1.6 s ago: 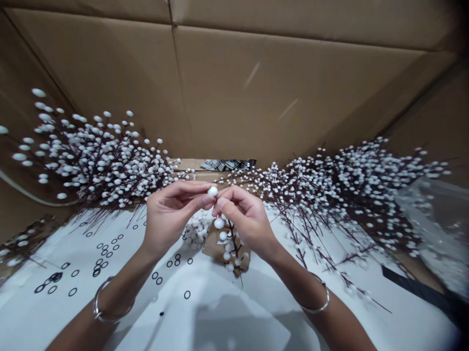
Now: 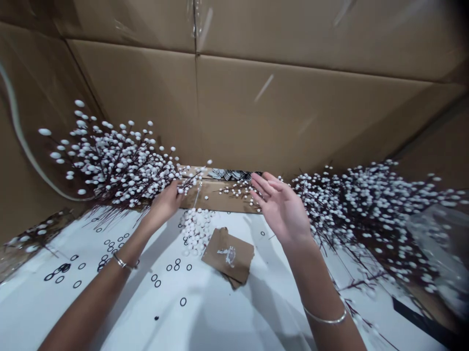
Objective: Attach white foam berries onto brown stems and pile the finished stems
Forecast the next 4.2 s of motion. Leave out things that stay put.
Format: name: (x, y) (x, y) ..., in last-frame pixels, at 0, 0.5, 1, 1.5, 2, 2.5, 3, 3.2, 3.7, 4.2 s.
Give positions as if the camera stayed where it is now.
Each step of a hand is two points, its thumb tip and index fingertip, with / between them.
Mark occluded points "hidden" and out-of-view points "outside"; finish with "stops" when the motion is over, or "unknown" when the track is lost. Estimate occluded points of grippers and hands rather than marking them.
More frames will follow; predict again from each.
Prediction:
brown stem with white berries: (191, 179) (178, 185) hidden hidden hidden hidden hidden hidden hidden hidden
brown stem with white berries: hidden hidden hidden hidden hidden (290, 186) (296, 175) (299, 173) (249, 181) (222, 161)
left hand: (184, 193)/(183, 184) (169, 196)/(166, 194) (181, 196)/(174, 190) (190, 205)/(185, 203) (191, 204)/(189, 195) (200, 210)/(200, 200) (204, 214)/(204, 204) (210, 213)/(209, 204) (224, 212)/(224, 222) (211, 195)/(210, 203)
right hand: (269, 181)/(264, 173) (270, 184)/(267, 168) (280, 174)/(284, 171) (279, 177)/(276, 182) (274, 215)/(273, 214) (287, 189)/(289, 196) (289, 182)/(287, 184) (291, 173)/(287, 177) (250, 186)/(244, 182) (221, 231)/(225, 229)

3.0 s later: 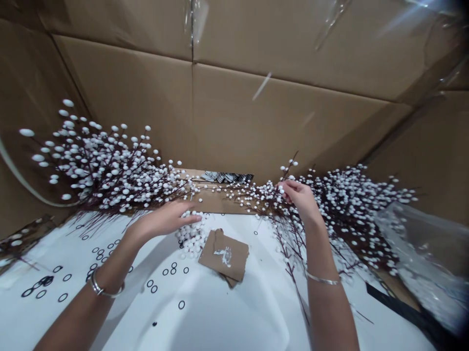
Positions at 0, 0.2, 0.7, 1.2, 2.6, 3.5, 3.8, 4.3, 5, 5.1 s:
brown stem with white berries: (286, 177) (289, 176) (246, 183) (221, 165) (220, 151) (221, 151) (221, 151) (221, 152) (229, 151) (232, 151)
small cardboard glue applicator: (218, 234) (218, 234) (220, 233) (221, 231) (237, 182) (235, 184) (235, 184) (235, 186) (249, 189) (247, 191)
left hand: (202, 216)/(200, 206) (208, 215)/(206, 206) (223, 213)/(223, 223) (210, 197)/(209, 205) (214, 197)/(210, 207) (213, 196)/(210, 207) (212, 197)/(209, 207) (211, 195)/(209, 205) (216, 202)/(215, 212) (218, 203)/(216, 213)
right hand: (279, 184)/(278, 186) (282, 176)/(278, 179) (247, 188)/(241, 185) (217, 232)/(221, 231) (244, 193)/(249, 190) (242, 195)/(247, 192) (243, 195)/(248, 192) (244, 195)/(248, 192) (246, 196)/(242, 203) (244, 198)/(240, 202)

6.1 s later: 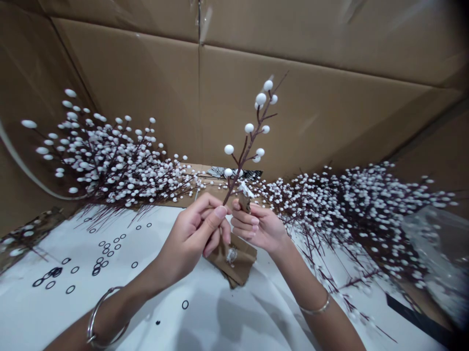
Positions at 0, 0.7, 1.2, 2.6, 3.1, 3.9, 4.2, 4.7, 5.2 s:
brown stem with white berries: (249, 147) (246, 144) (254, 151) (267, 160) (266, 160) (266, 166) (270, 171) stops
small cardboard glue applicator: (245, 197) (245, 194) (283, 175) (278, 175) (276, 176) (286, 170) (299, 168) stops
right hand: (243, 204)/(240, 209) (244, 203)/(242, 204) (274, 189)/(275, 185) (268, 190)/(270, 186) (266, 190)/(266, 188) (277, 185)/(280, 181) (285, 182)/(290, 177) (286, 184)/(287, 179) (285, 184)/(286, 179)

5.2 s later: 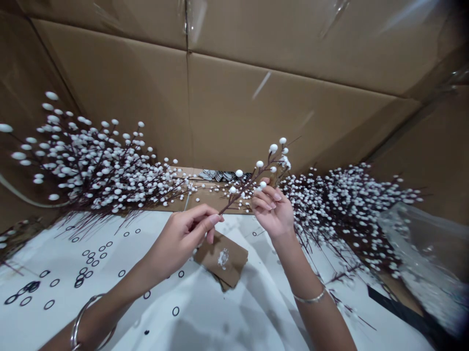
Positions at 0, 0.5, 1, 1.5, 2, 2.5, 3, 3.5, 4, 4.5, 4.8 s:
brown stem with white berries: (256, 175) (256, 174) (257, 184) (261, 188) (260, 187) (259, 187) (259, 187) (260, 188) (254, 184) (256, 188) (256, 188)
small cardboard glue applicator: (281, 172) (277, 173) (300, 166) (303, 166) (301, 166) (300, 167) (299, 167) (294, 168) (296, 168) stops
left hand: (219, 216)/(219, 226) (216, 213)/(217, 222) (216, 217)/(215, 230) (217, 221)/(214, 237) (217, 221)/(215, 234) (216, 220)/(215, 231) (217, 221)/(214, 236) (218, 223)/(216, 237) (214, 217)/(213, 230) (214, 220)/(212, 234) (214, 220)/(212, 233)
right hand: (271, 186)/(271, 181) (270, 185)/(272, 181) (284, 183)/(292, 177) (289, 181)/(297, 176) (288, 180)/(295, 177) (288, 181)/(294, 177) (289, 178)/(293, 175) (286, 177)/(287, 175) (288, 177)/(291, 176) stops

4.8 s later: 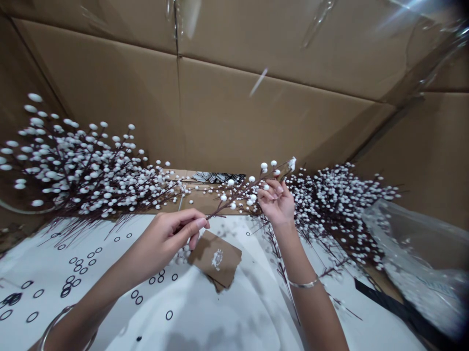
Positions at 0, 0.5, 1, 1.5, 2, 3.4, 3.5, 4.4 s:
brown stem with white berries: (246, 188) (247, 188) (246, 188) (246, 188) (245, 189) (234, 186) (234, 185) (239, 181)
small cardboard glue applicator: (287, 170) (288, 171) (287, 171) (286, 172) (286, 171) (224, 240) (226, 245) (226, 245)
left hand: (205, 221)/(204, 234) (205, 221)/(203, 235) (205, 221)/(203, 235) (204, 221)/(203, 234) (205, 221)/(203, 233) (201, 215)/(201, 226) (201, 214)/(202, 226) (208, 211)/(209, 221)
right hand: (278, 178)/(281, 177) (279, 178)/(282, 177) (280, 177)/(281, 177) (281, 176)/(283, 177) (289, 175)/(291, 175) (222, 232)/(219, 227) (224, 228)/(222, 222) (223, 201)/(221, 202)

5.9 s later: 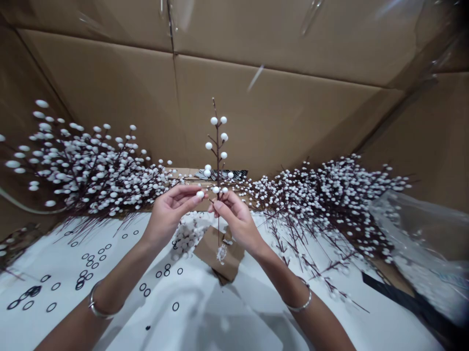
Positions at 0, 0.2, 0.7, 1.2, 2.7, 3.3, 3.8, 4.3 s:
brown stem with white berries: (218, 171) (221, 174) (220, 174) (220, 173) (231, 167) (240, 174) (247, 173) (237, 171)
white foam berry: (200, 195) (203, 197) (206, 199) (207, 201) (214, 192) hidden hidden hidden
left hand: (202, 198)/(200, 190) (205, 200)/(201, 194) (207, 202)/(202, 197) (207, 206)/(201, 199) (214, 209)/(215, 203) (224, 221)/(225, 226) (194, 215)/(198, 216) (200, 203)/(196, 200)
right hand: (217, 202)/(216, 205) (216, 203)/(212, 202) (215, 205)/(214, 205) (215, 206)/(219, 210) (220, 197)/(222, 202) (234, 188)/(235, 185) (242, 184)/(240, 181) (234, 189)/(231, 187)

